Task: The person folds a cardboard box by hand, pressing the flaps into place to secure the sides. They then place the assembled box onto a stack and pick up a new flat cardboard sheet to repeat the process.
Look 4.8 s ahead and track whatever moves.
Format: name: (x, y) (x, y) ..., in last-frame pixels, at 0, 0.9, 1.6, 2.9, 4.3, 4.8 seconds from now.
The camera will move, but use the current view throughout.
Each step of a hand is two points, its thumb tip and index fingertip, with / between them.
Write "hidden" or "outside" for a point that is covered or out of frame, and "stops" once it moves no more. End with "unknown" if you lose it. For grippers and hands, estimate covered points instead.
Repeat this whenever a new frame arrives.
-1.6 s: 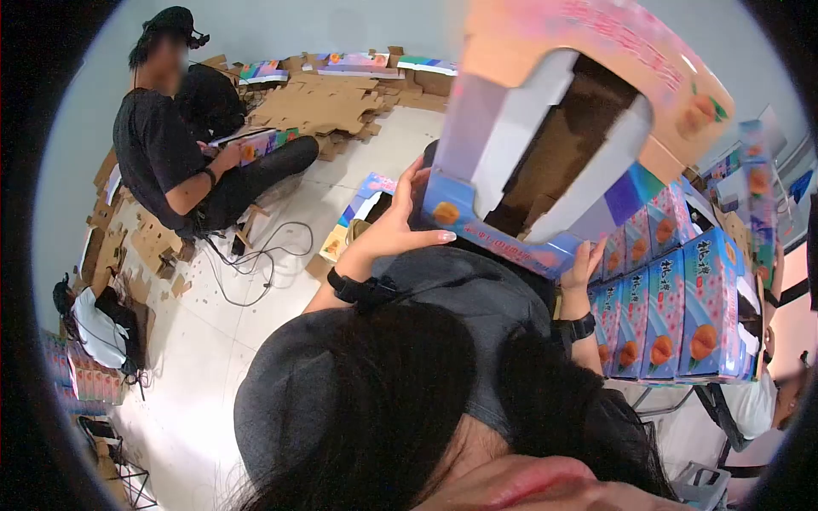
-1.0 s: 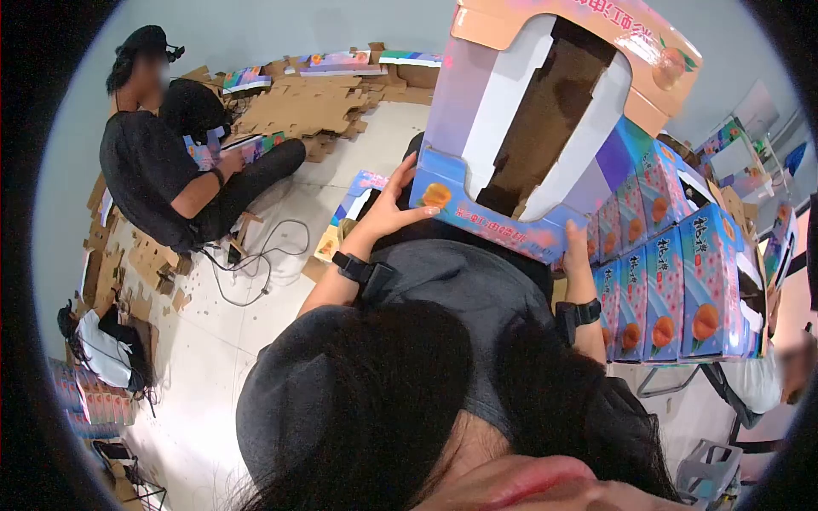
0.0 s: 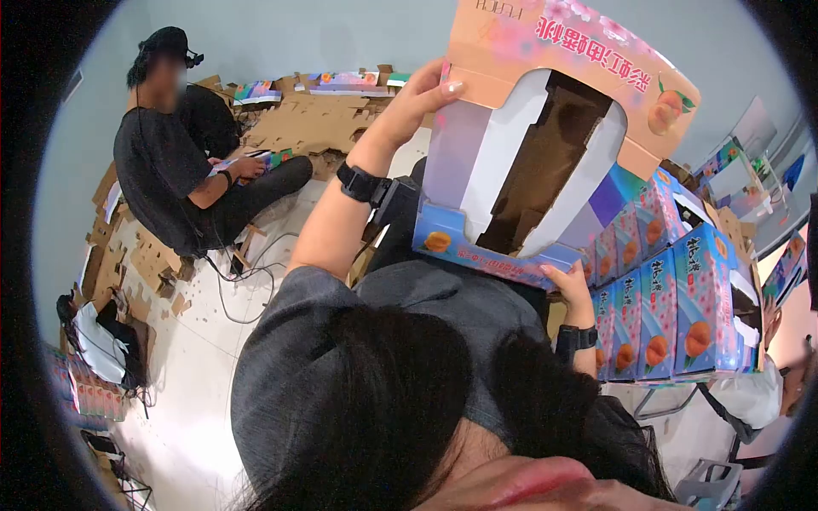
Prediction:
colorful peach-print cardboard box: (547, 156) (549, 154) (530, 147) (661, 95) (675, 199) (668, 188)
left hand: (463, 85)/(470, 59) (448, 249)/(434, 176) (457, 240)/(452, 209) (359, 182)/(379, 170) (351, 190)/(355, 199) (397, 226)/(391, 199)
right hand: (541, 266)/(553, 244) (579, 245)/(567, 237) (538, 271)/(561, 211) (625, 108)/(654, 75) (663, 172)/(671, 137) (545, 185)/(545, 170)

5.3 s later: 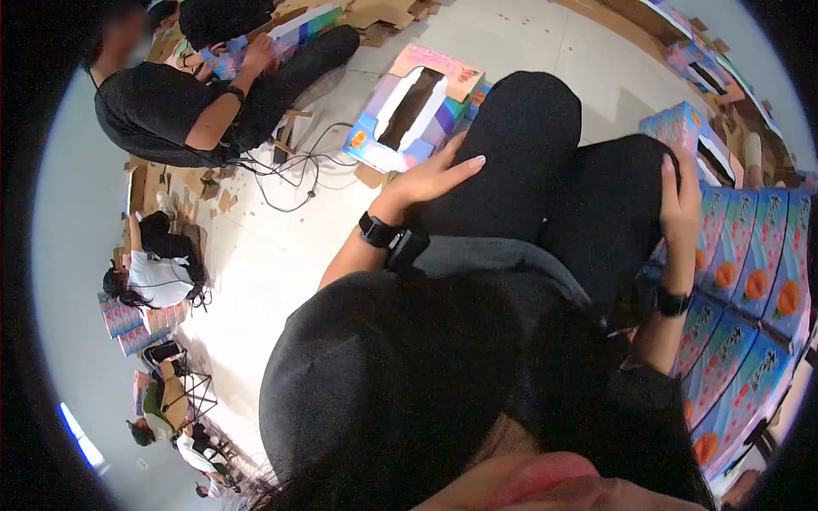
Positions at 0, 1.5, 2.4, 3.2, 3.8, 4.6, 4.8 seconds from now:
colorful peach-print cardboard box: (412, 109) (412, 109) (416, 103) (430, 68) outside (626, 155) (629, 174)
left hand: (480, 163)/(463, 134) (403, 164)/(400, 138) (425, 168)/(411, 125) (437, 120)/(410, 92) (488, 101)/(457, 40) (514, 276)/(541, 227) (505, 283)/(553, 230)
right hand: (661, 162)/(673, 143) (585, 189)/(589, 173) (583, 178)/(583, 170) (577, 186)/(585, 182) (620, 194)/(630, 195) (654, 256)/(690, 216) (637, 271)/(688, 220)

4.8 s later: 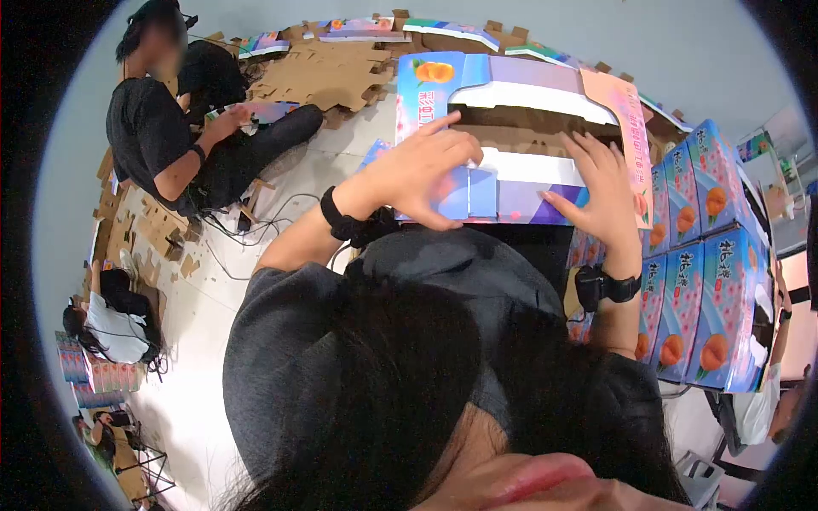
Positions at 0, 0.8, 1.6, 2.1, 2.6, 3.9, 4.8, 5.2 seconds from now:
colorful peach-print cardboard box: (524, 135) (517, 143) (519, 150) (517, 145) (518, 145) (516, 151) (486, 132) (484, 129)
left hand: (455, 220)/(478, 164) (518, 245)/(537, 150) (384, 168)/(381, 178) (366, 155)/(378, 164) (358, 157)/(375, 163) (359, 124)/(385, 134) (354, 127)/(375, 124) (354, 129)/(375, 127)
right hand: (551, 190)/(569, 140) (576, 206)/(592, 178) (621, 228)/(621, 226) (616, 242)/(603, 238) (675, 251)/(628, 222) (610, 220)/(641, 181) (500, 231)/(470, 209) (492, 226)/(471, 208)

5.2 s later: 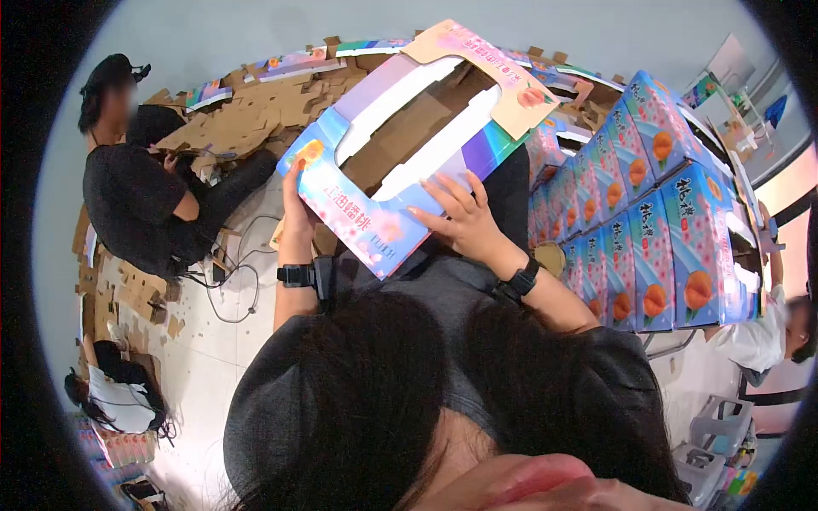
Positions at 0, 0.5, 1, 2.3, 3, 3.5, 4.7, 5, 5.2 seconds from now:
colorful peach-print cardboard box: (415, 134) (413, 133) (410, 133) (407, 120) (548, 113) (524, 134) (515, 135) (510, 137) (500, 129)
left hand: (293, 160)/(313, 155) (293, 166)/(315, 163) (294, 166)/(314, 161) (285, 199)/(297, 180) (394, 253)/(398, 194) (419, 250)/(387, 154) (314, 139)/(309, 54) (387, 158)/(299, 49) (382, 124)/(302, 42)
right hand: (438, 223)/(411, 210) (437, 227)/(411, 206) (438, 229)/(413, 208) (447, 218)/(472, 165) (581, 184)/(574, 165) (581, 200)/(569, 175) (552, 215)/(556, 178) (553, 214)/(582, 161) (549, 204)/(594, 161)

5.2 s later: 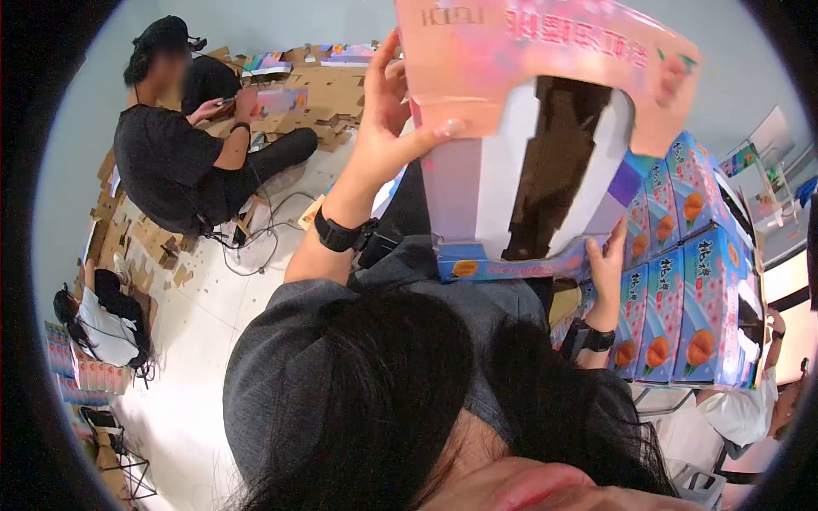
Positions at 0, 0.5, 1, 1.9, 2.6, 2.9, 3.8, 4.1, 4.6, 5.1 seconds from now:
colorful peach-print cardboard box: (552, 160) (434, 141) (474, 150) (496, 200) (507, 209) (497, 185) (583, 117) (528, 107) (507, 115) (520, 122)
left hand: (456, 130)/(396, 36) (329, 148)/(314, 122) (239, 154)/(305, 137) (380, 231)/(369, 143) (391, 230)/(406, 115) (312, 135)/(267, 101) (466, 247)/(451, 150) (446, 208)/(429, 148) (404, 199)/(409, 161) (393, 207)/(397, 152)
right hand: (579, 240)/(627, 209) (557, 227)/(594, 195) (624, 215)/(619, 194) (606, 282)/(613, 257) (581, 277)/(596, 240) (594, 254)/(596, 232) (616, 202)/(581, 179) (536, 202)/(498, 207) (512, 245)/(509, 183) (498, 249)/(500, 208)

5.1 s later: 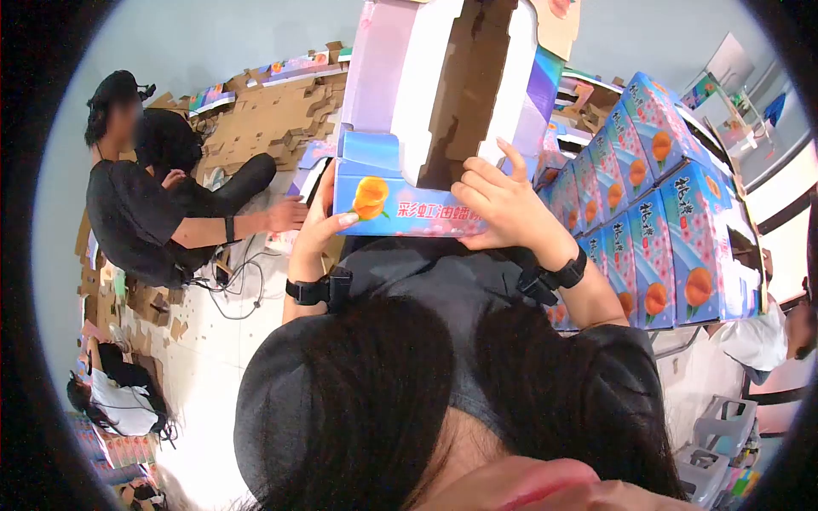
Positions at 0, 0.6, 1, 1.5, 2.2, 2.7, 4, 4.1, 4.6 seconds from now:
colorful peach-print cardboard box: (460, 100) (470, 99) (443, 95) (431, 98) (427, 99) (435, 111) (533, 157) (537, 159) (533, 152)
left hand: (351, 216)/(345, 159) (368, 228)/(346, 156) (360, 209)/(341, 159) (349, 215)/(342, 171) (350, 217)/(344, 172) (366, 215)/(305, 131) (403, 260)/(381, 152) stops
right hand: (466, 233)/(457, 192) (464, 223)/(445, 180) (449, 220)/(438, 177) (445, 220)/(433, 184) (445, 221)/(430, 179) (433, 246)/(438, 192) (619, 165)/(668, 150) (624, 168)/(673, 158) (643, 161)/(672, 141)

